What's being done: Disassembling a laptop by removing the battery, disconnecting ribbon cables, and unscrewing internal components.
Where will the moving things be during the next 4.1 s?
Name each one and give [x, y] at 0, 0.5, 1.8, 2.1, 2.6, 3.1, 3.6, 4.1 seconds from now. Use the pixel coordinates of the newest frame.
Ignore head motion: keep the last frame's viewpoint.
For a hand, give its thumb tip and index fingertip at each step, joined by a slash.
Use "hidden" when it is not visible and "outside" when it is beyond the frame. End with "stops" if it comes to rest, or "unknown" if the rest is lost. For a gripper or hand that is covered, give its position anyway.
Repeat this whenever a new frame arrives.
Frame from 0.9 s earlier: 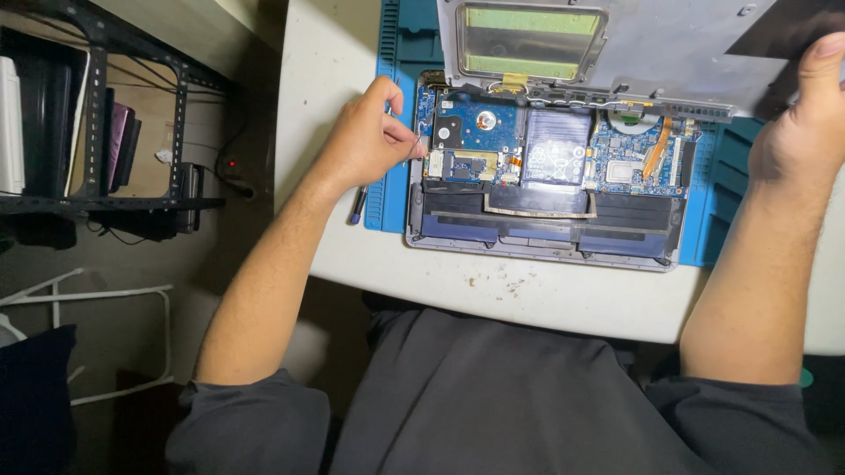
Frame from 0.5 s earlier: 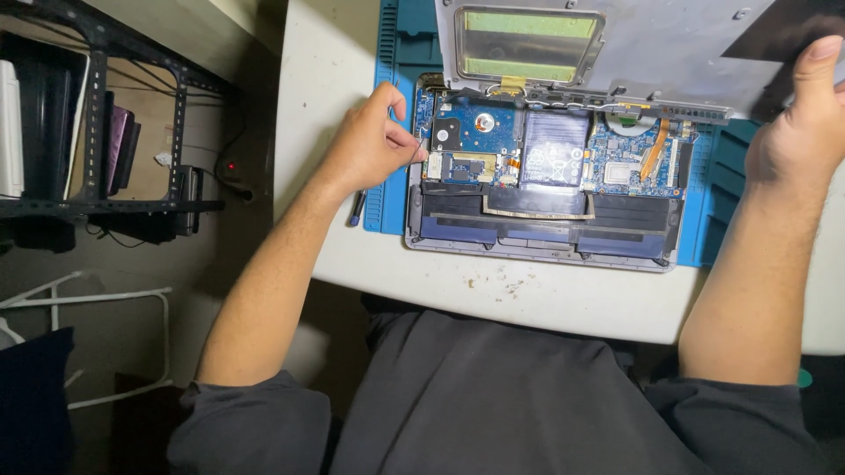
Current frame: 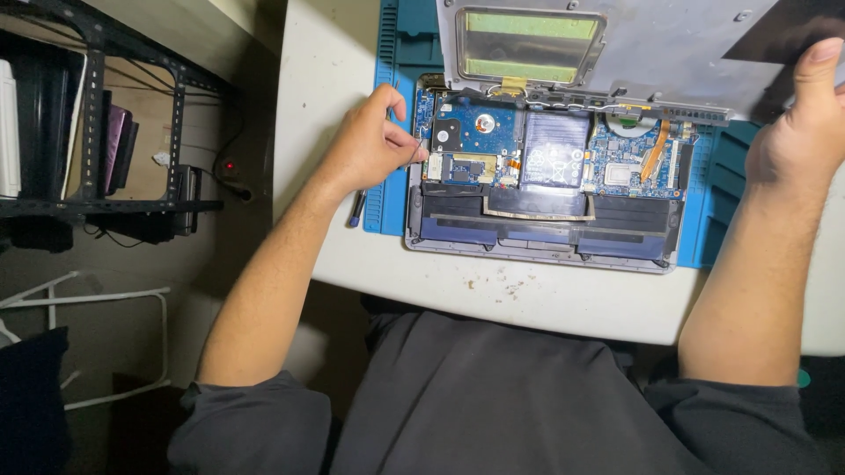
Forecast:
left hand: [419, 149]/[399, 126] [420, 154]/[411, 129] [422, 151]/[419, 135] [420, 149]/[426, 139] [427, 161]/[425, 145] [422, 156]/[420, 152] [413, 158]/[419, 155] [422, 171]/[421, 167]
right hand: [823, 46]/[809, 22] [820, 45]/[801, 24] [826, 52]/[814, 29] [825, 52]/[818, 27] [824, 55]/[810, 38] [824, 62]/[784, 64] [818, 59]/[801, 42] [821, 57]/[818, 30]

